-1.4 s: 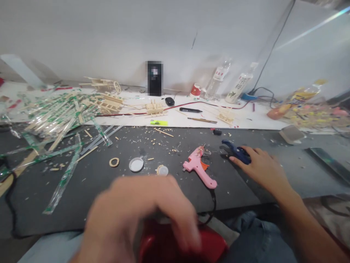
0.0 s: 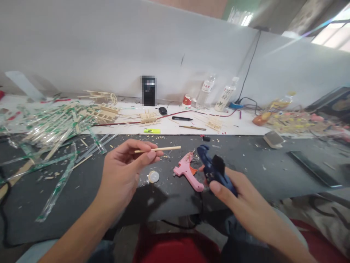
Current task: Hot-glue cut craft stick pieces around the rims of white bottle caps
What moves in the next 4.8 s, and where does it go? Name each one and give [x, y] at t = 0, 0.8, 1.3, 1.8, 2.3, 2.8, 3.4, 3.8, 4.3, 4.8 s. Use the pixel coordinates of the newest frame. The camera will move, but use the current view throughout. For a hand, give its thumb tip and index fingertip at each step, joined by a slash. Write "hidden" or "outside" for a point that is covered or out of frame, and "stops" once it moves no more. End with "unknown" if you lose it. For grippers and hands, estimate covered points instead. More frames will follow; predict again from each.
blue hand cutter: [217, 172] [177, 177] [183, 181] [218, 152] [186, 177] [182, 183] stops
thin wooden craft stick: [158, 149] [158, 158] [164, 165] [146, 158] [158, 158] [160, 163] [162, 164] stops
left hand: [154, 151]/[148, 151] [154, 169]/[156, 154] [160, 169]/[166, 157] [147, 159]/[153, 162] [162, 159]/[162, 174] [160, 167]/[162, 157] [158, 174]/[172, 161] [158, 175]/[171, 160] stops
right hand: [207, 178]/[202, 185] [177, 181]/[181, 174] [180, 188]/[182, 177] [214, 151]/[221, 149] [180, 183]/[183, 169] [175, 190]/[180, 178] [177, 190]/[180, 179] [174, 189]/[180, 182] [174, 189]/[179, 181] [175, 191]/[181, 186]

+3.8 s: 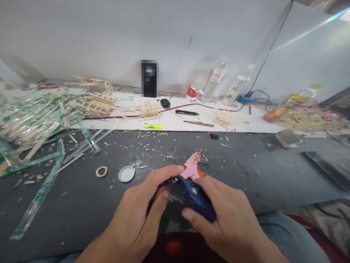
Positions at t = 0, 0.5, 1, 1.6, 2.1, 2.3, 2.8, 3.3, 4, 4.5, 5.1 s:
blue hand cutter: [194, 196] [193, 195] [193, 194] [184, 186] [183, 180] [185, 177] [186, 173] [170, 147] [180, 141] [190, 154] [180, 164]
thin wooden craft stick: [173, 181] [173, 181] [173, 181] hidden hidden hidden hidden hidden [140, 162] [143, 144] [145, 149]
left hand: [162, 187]/[182, 170] [163, 188]/[183, 171] [164, 188]/[182, 171] [178, 194]/[174, 166] [165, 181]/[164, 172] [163, 182]/[165, 171] [156, 179]/[166, 172] [151, 143]/[152, 141] [151, 144]/[150, 147] [139, 139]/[139, 143] [138, 147]/[143, 137]
right hand: [183, 203]/[189, 192] [182, 202]/[188, 191] [183, 203]/[190, 196] [184, 193]/[193, 191] [186, 189]/[186, 177] [192, 182]/[189, 172] [195, 178]/[194, 171] [178, 148]/[184, 154] [190, 142]/[190, 141] [186, 159]/[186, 155] [183, 168]/[180, 159]

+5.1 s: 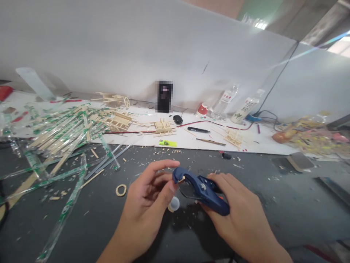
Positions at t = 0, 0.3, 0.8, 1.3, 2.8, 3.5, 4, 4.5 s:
blue hand cutter: [203, 191] [203, 192] [200, 188] [192, 167] [196, 182] [191, 174] [198, 168] [250, 182]
thin wooden craft stick: [180, 180] [182, 180] hidden hidden [174, 172] hidden hidden hidden
left hand: [175, 180]/[176, 167] [177, 180]/[180, 168] [170, 184]/[183, 180] [177, 164]/[174, 159] [171, 173]/[180, 159] [173, 169]/[172, 163] [179, 174]/[176, 166] [157, 159]/[154, 153]
right hand: [206, 195]/[203, 186] [207, 196]/[205, 188] [204, 194]/[208, 195] [202, 170]/[207, 175] [198, 191]/[203, 192] [193, 179]/[200, 186] [205, 174]/[209, 169] [250, 186]/[257, 181]

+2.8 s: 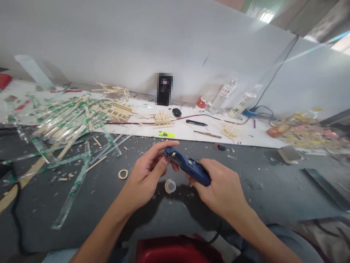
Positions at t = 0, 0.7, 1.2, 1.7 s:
blue hand cutter: [191, 167] [187, 161] [194, 157] [241, 171]
left hand: [169, 155]/[177, 144] [171, 156]/[170, 151] [176, 161]/[174, 154] [156, 147]/[154, 142]
right hand: [193, 175]/[197, 175] [189, 166]/[195, 172] [200, 162]/[204, 158] [241, 174]/[247, 170]

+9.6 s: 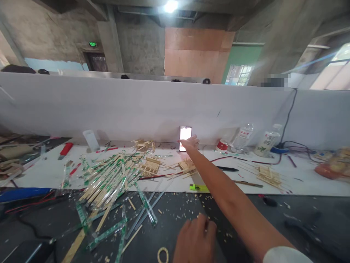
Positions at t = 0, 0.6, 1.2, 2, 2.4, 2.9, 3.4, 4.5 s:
left hand: [201, 229]/[211, 229] [195, 226]/[191, 215] [216, 246]/[209, 237] [206, 241]/[203, 240] outside outside outside outside
right hand: [184, 137]/[188, 136] [332, 230]/[318, 213] [339, 249]/[328, 232] outside outside outside outside outside

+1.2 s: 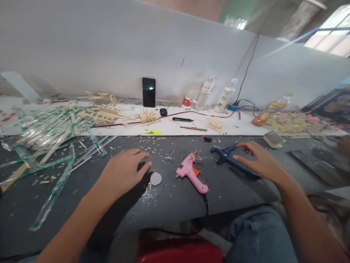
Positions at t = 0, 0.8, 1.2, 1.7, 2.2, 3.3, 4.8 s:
pink hot glue gun: [189, 171] [201, 170] [205, 172] [206, 184] [205, 187] [211, 170] [182, 175]
white bottle cap rimmed with stick pieces: [156, 179] [156, 179] [156, 179] [162, 184] [165, 191] [167, 194] [114, 161]
left hand: [150, 162]/[148, 159] [141, 160]/[143, 162] [157, 177]/[154, 175] [163, 181]/[161, 183] [164, 190]/[165, 186] [163, 195]/[163, 193] [109, 161]/[110, 151]
right hand: [232, 157]/[233, 152] [199, 178]/[191, 175] [199, 183]/[191, 187] [196, 189]/[195, 196] [192, 198]/[203, 202] [195, 175]/[198, 177] [197, 165]/[208, 176]

